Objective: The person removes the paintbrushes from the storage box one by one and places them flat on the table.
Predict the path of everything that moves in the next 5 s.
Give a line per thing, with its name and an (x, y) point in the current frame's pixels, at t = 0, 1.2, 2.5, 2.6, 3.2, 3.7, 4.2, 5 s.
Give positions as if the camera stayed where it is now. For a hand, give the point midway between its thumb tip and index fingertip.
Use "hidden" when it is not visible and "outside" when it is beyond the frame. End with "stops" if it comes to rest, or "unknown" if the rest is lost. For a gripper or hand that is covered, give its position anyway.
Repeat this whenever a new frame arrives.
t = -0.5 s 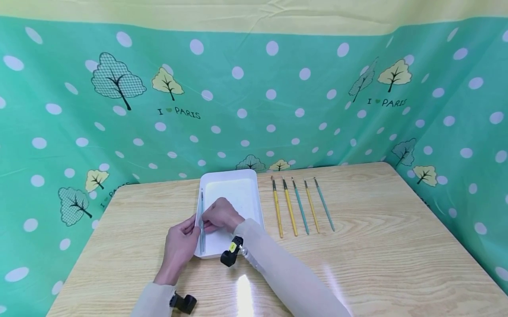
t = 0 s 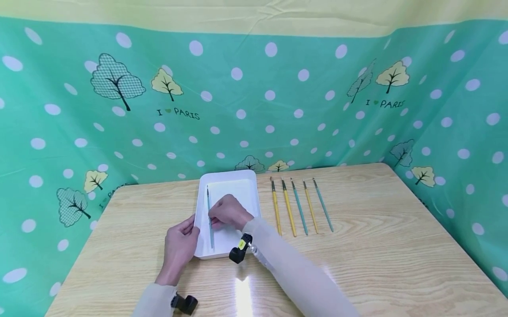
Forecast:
thin teal paintbrush: (210, 218) (236, 210) (270, 208) (274, 207) (287, 208) (300, 206) (312, 205) (326, 201)
right hand: (205, 219) (230, 207) (267, 201) (270, 201) (285, 202) (298, 200) (310, 199) (324, 197)

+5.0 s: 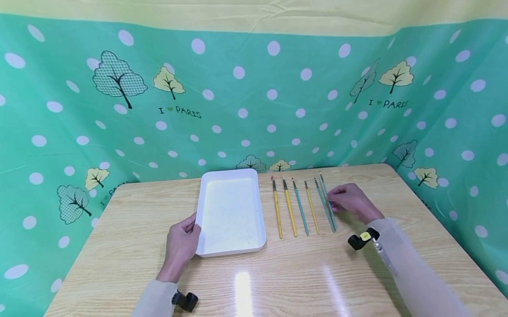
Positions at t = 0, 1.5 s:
right hand: (326, 198) (335, 204)

